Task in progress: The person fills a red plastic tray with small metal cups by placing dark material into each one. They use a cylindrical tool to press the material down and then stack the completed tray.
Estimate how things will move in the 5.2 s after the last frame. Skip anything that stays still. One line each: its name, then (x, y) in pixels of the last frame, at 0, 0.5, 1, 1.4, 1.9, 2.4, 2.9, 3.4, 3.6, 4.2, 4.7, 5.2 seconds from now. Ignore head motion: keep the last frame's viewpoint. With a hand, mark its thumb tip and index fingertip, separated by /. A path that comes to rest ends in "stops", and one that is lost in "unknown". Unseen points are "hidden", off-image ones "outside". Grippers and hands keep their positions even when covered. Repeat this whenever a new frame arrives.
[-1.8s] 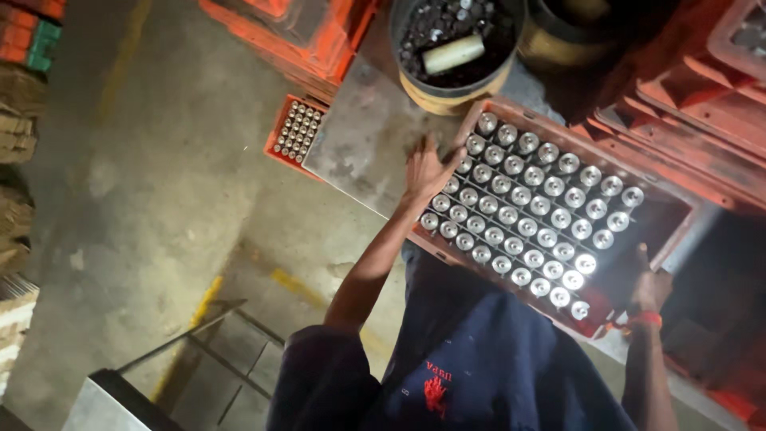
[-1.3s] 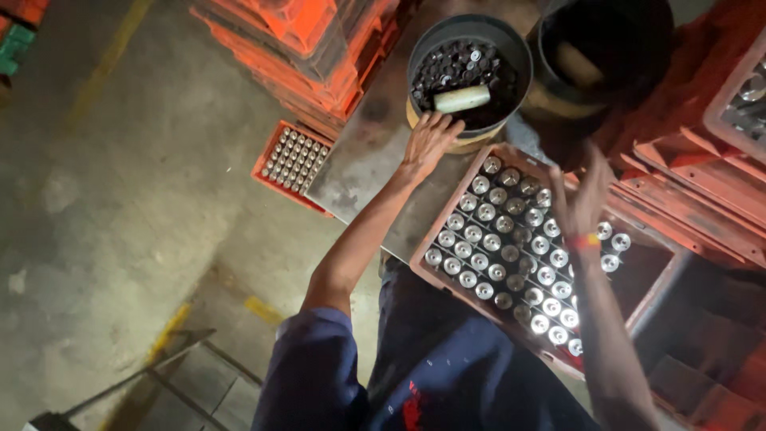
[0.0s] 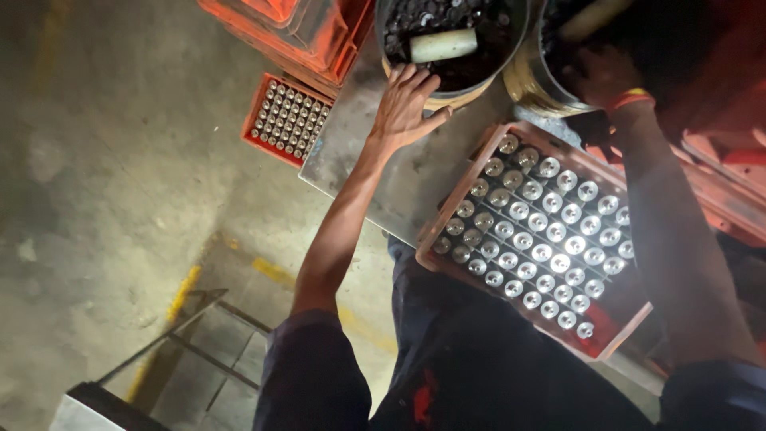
red plastic tray of metal cups: (557, 239) (557, 239) (561, 240) (561, 237) (562, 246) (575, 258) stops
round tub of black caps with white cylinder: (452, 42) (428, 56) (428, 56) (428, 56) (428, 56) (428, 56) hidden hidden hidden hidden hidden hidden
round tub of black caps with tan cylinder: (580, 48) (575, 92) (565, 99) (565, 99) (565, 99) hidden hidden hidden hidden hidden hidden hidden
handful of small black caps: hidden hidden hidden (576, 246) (575, 284) (533, 297) (517, 293) (518, 294) (524, 283) (562, 337) (497, 323) (513, 296)
left hand: (448, 112)/(433, 86) (446, 184)/(434, 171) (473, 170)/(460, 164) (469, 174)/(452, 171) (467, 170)/(445, 162) (522, 257)/(544, 267) (517, 265)/(552, 267) (518, 265)/(556, 266) (524, 256)/(562, 258) (556, 308)/(589, 303) (483, 301)/(509, 284) (510, 268)/(544, 263)
right hand: (549, 65)/(561, 45) (567, 49)/(582, 46) unknown

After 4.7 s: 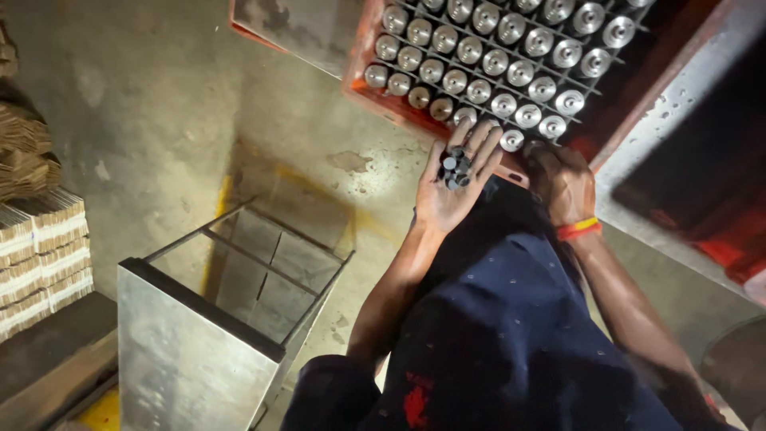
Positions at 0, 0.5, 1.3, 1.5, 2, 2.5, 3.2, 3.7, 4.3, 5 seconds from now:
handful of small black caps: (455, 166) (470, 129) (488, 115) (484, 112) (510, 115) (501, 126) (504, 120) (503, 127) (514, 132) (494, 103)
left hand: (437, 141)/(471, 119) (464, 91)/(511, 83) (478, 84)/(525, 67) (468, 82)/(514, 63) (505, 82)/(549, 76) (505, 95)/(546, 100) (512, 89)/(545, 80) (507, 100)/(526, 106) (524, 113)/(547, 98) (496, 75)/(509, 89)
right hand: (536, 171)/(534, 150) (550, 177)/(561, 171) (584, 153)/(595, 133) (560, 154)/(560, 134) (556, 135)/(578, 114) (581, 132)/(583, 116) (586, 119)/(592, 96) (620, 84)/(627, 69) (547, 119)/(547, 106) (648, 30)/(659, 9)

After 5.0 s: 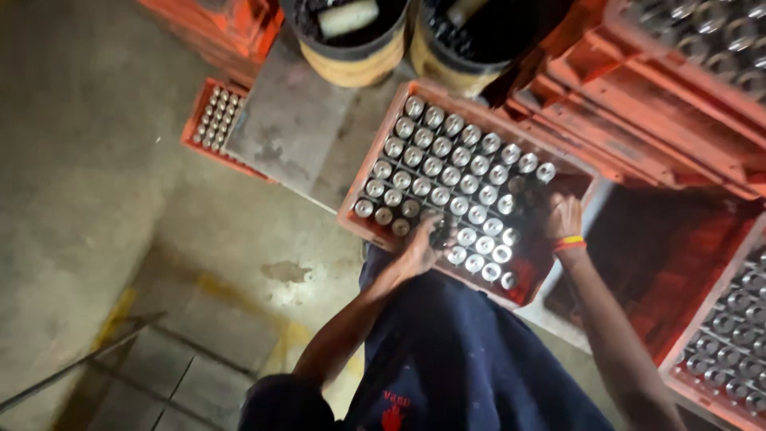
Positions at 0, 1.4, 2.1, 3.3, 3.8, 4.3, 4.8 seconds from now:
handful of small black caps: (439, 235) (472, 240) (424, 227) (445, 240) (434, 253) (448, 258) (423, 253)
left hand: (440, 214)/(450, 225) (469, 237)/(477, 219) (433, 211)/(439, 212) (453, 231)/(458, 223) (432, 235)/(434, 229) (456, 259)/(462, 237) (428, 235)/(432, 238)
right hand: (535, 194)/(539, 183) (492, 228)/(490, 221) (524, 157)/(526, 151) (488, 219)/(496, 206) (510, 213)/(506, 206) (457, 260)/(459, 243) (494, 237)/(490, 227)

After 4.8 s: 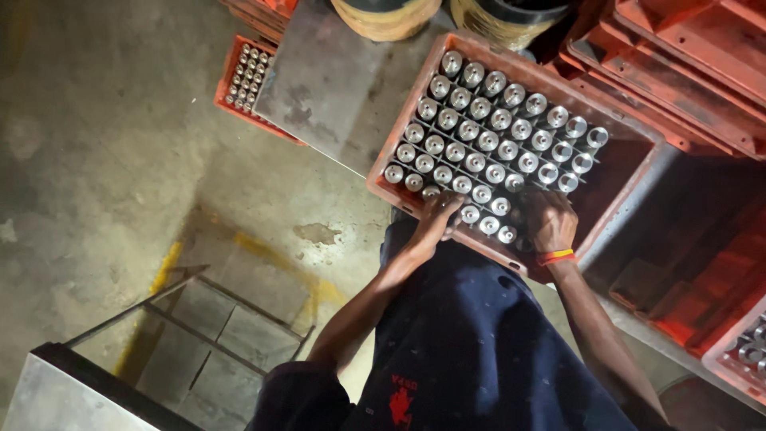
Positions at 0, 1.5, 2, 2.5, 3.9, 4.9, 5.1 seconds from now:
handful of small black caps: hidden hidden hidden (490, 281) (449, 221) stops
right hand: (531, 204)/(528, 194) (547, 250)/(552, 244) (538, 236)/(545, 229) (513, 269)/(510, 260) (517, 255)/(518, 245) (493, 243)/(488, 229) (489, 238)/(491, 225)

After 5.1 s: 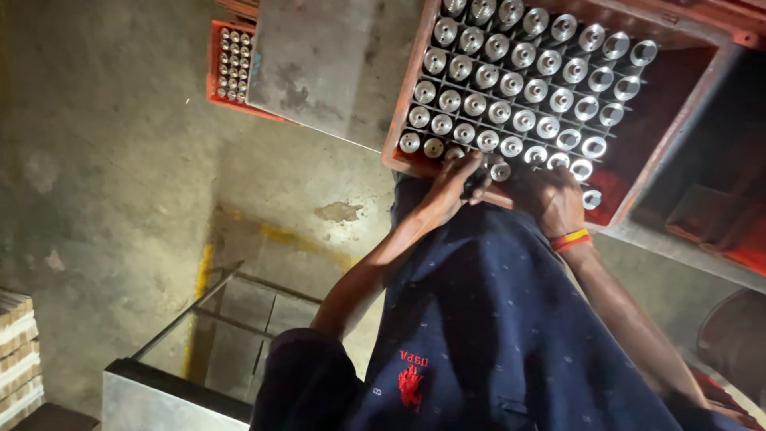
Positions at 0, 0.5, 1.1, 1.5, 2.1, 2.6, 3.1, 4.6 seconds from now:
handful of small black caps: (475, 180) (482, 175) (475, 173) (492, 173) (482, 165) (475, 161) (480, 135) (475, 161)
left hand: (483, 157)/(495, 160) (487, 153)/(502, 163) (485, 154)/(497, 152) (501, 151)/(511, 152) (491, 146)/(504, 134) (478, 138)/(489, 136) (490, 100)/(489, 101) (479, 135)/(487, 141)
right hand: (523, 188)/(523, 173) (562, 165)/(565, 159) (536, 165)/(536, 149) (533, 166)/(537, 154) (546, 143)/(559, 121) (574, 110)/(577, 103) (546, 79)/(557, 58) (582, 83)/(579, 70)

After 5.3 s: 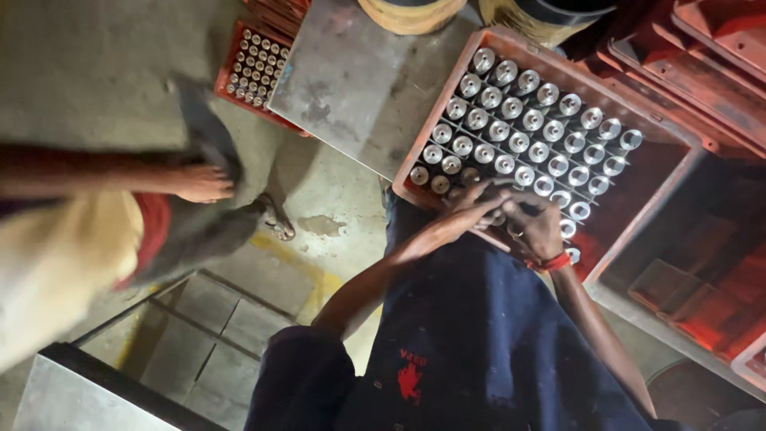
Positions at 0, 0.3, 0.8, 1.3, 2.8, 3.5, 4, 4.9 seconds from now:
handful of small black caps: (488, 206) (464, 193) (474, 198) (453, 207) (454, 196) hidden hidden hidden
left hand: (498, 196)/(503, 188) (468, 173)/(476, 179) (483, 190)/(493, 184) (432, 173)/(482, 177) (426, 153)/(486, 157) (429, 165)/(480, 164) (451, 143)/(477, 137) outside
right hand: (509, 202)/(509, 192) (594, 128)/(597, 119) (551, 164)/(559, 150) (498, 234)/(498, 223) (511, 210)/(513, 194) (536, 188)/(536, 178) (540, 185)/(546, 165) (553, 226)/(556, 215)

